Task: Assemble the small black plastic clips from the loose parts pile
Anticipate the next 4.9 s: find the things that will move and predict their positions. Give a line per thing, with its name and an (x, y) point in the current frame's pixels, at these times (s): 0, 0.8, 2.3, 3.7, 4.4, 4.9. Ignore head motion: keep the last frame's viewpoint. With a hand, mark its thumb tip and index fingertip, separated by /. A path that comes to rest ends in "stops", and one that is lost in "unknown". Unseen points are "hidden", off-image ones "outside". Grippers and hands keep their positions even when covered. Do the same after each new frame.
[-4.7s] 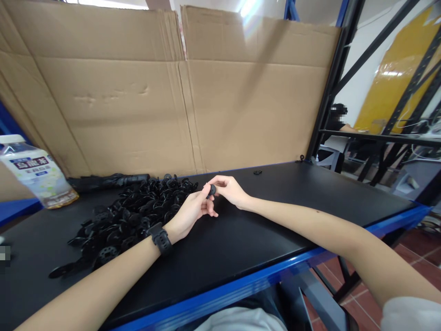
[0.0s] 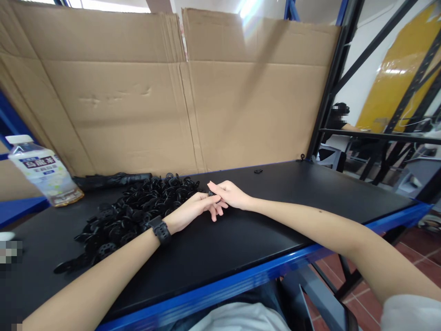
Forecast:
small black plastic clip: (212, 194) (215, 198) (214, 193) (219, 200) (219, 199) (221, 203)
left hand: (222, 197)/(227, 208) (219, 194)/(218, 209) (219, 189)/(222, 204) (222, 199)/(220, 218) (221, 197)/(224, 220) (222, 202)/(223, 222)
right hand: (209, 184)/(221, 207) (210, 182)/(223, 200) (211, 182)/(225, 199) (209, 186)/(222, 208) (207, 188)/(218, 205) (206, 195)/(212, 207)

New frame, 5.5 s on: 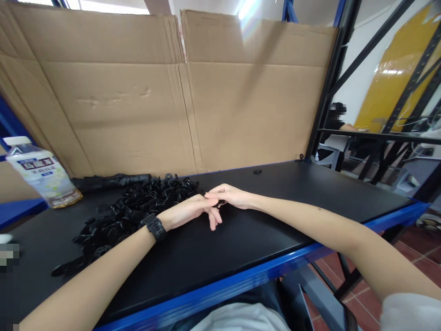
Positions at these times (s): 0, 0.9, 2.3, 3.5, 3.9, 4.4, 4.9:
small black plastic clip: (221, 202) (218, 207) (220, 205) (219, 203) (214, 198) (211, 194) (206, 189)
left hand: (219, 200)/(222, 223) (220, 201)/(227, 213) (221, 200)/(230, 216) (221, 201)/(208, 215) (214, 189)/(213, 199) (212, 186)/(217, 206) (209, 188)/(215, 202)
right hand: (206, 196)/(210, 206) (205, 194)/(211, 207) (205, 193)/(211, 208) (207, 192)/(212, 204) (208, 186)/(213, 199) (206, 184)/(214, 200) (203, 183)/(212, 199)

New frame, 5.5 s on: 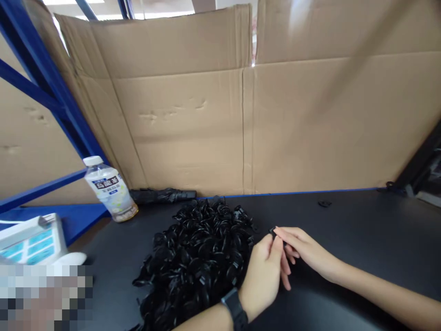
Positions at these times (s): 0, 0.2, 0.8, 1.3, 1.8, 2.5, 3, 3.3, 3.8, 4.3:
small black plastic clip: (275, 235) (276, 238) (292, 237) (325, 211) (326, 222) (330, 227) stops
left hand: (282, 235)/(291, 254) (284, 236)/(289, 256) (291, 242)/(291, 259) (301, 253)/(298, 263) (303, 260)/(300, 267) (291, 267)/(297, 281) (292, 265)/(293, 277) (290, 265)/(292, 279) (290, 269)/(293, 280) (298, 266)/(295, 271)
right hand: (274, 228)/(279, 248) (277, 230)/(283, 253) (301, 235)/(304, 252) (327, 207)/(335, 219) (326, 211)/(336, 226) (270, 245)/(248, 233) (267, 250)/(247, 243) (269, 248)/(252, 246) (269, 244)/(256, 244) (269, 246)/(256, 236)

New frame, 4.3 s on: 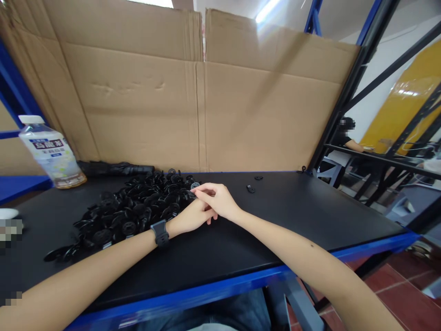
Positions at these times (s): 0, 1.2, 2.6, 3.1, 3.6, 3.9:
small black plastic clip: (195, 188) hidden (213, 182) (213, 192) (213, 195) (213, 201)
left hand: (219, 209)/(218, 213) (213, 211)/(213, 218) (218, 198)/(220, 196) (215, 189)/(216, 199) (221, 198)/(217, 210) (222, 205)/(210, 220)
right hand: (196, 193)/(192, 191) (197, 194)/(190, 193) (214, 183)/(215, 183) (215, 195)/(215, 191) (219, 189)/(212, 184) (216, 193)/(209, 188)

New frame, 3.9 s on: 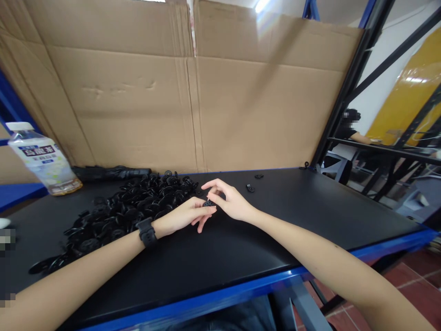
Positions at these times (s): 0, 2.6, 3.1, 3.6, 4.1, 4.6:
small black plastic clip: (208, 203) (212, 207) (213, 207) (209, 198) (206, 189) (206, 199)
left hand: (218, 207)/(206, 224) (220, 214)/(208, 230) (220, 214)/(210, 229) (206, 199)/(211, 215) (210, 194)/(210, 210) (208, 191)/(203, 222)

